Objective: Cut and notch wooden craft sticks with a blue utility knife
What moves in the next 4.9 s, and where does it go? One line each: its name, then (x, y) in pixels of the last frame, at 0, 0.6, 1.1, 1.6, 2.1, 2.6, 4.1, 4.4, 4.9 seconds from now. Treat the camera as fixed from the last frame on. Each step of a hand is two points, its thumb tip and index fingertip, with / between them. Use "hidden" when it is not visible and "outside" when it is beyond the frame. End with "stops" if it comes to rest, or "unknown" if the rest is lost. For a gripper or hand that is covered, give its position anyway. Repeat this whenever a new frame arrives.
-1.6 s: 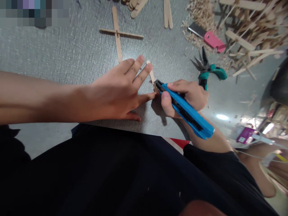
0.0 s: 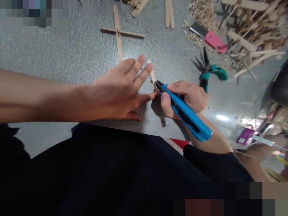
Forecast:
blue utility knife: (184, 111) (184, 111) (185, 111) (187, 112) (181, 111) (192, 109) (182, 113) (180, 113) (188, 113)
left hand: (149, 117)/(159, 85) (149, 117)/(160, 82) (141, 116)/(155, 88) (144, 116)/(154, 90) (135, 116)/(153, 90) (133, 118)/(156, 90) (132, 116)/(156, 87) (134, 117)/(152, 89) (135, 118)/(158, 88)
right hand: (163, 95)/(165, 92) (161, 95)/(164, 91) (162, 95)/(165, 93) (159, 93)/(165, 96) (160, 93)/(161, 94) (165, 93)/(168, 89) (161, 93)/(163, 94) (155, 95)/(162, 101) (166, 93)/(169, 95)

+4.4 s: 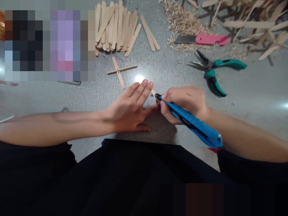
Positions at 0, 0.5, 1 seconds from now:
right hand: (159, 106)/(167, 110) (165, 103)/(167, 105) (162, 103)/(164, 103)

